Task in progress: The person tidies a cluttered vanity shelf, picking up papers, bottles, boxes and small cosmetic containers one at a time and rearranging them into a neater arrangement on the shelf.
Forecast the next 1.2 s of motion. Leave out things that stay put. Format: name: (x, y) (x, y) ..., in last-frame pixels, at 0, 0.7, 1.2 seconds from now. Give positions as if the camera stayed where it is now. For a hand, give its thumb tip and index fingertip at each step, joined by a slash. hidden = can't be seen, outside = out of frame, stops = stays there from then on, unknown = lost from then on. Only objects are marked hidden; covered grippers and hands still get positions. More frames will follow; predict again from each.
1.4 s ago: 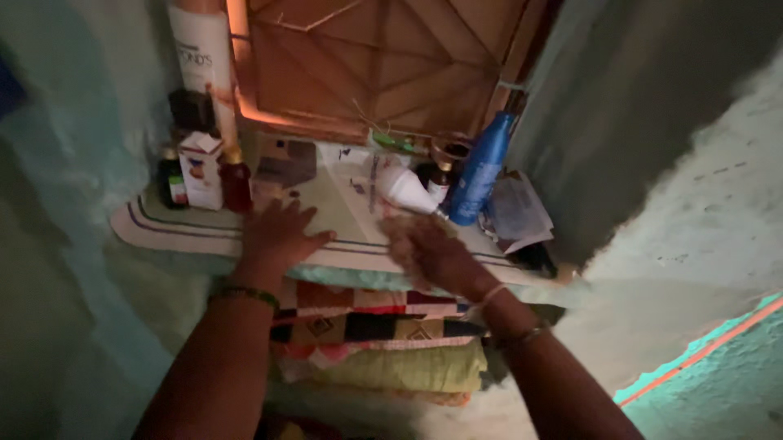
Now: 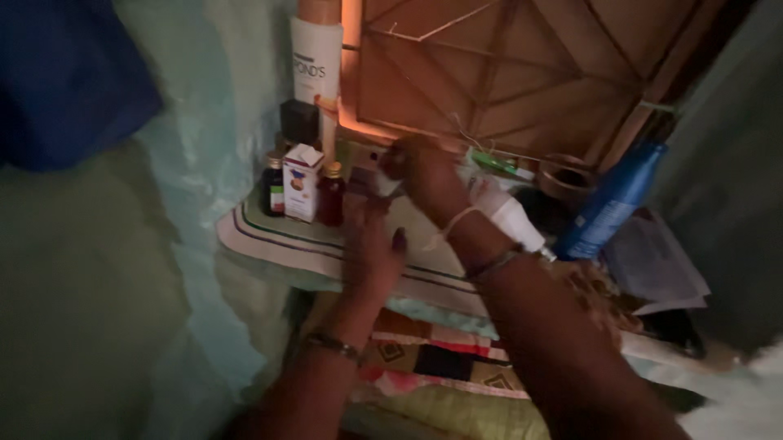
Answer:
small dark bottle with white label: (389, 175) (347, 168) (342, 174)
right hand: (397, 163)/(396, 162) (345, 161)/(339, 151) (595, 176)/(699, 173)

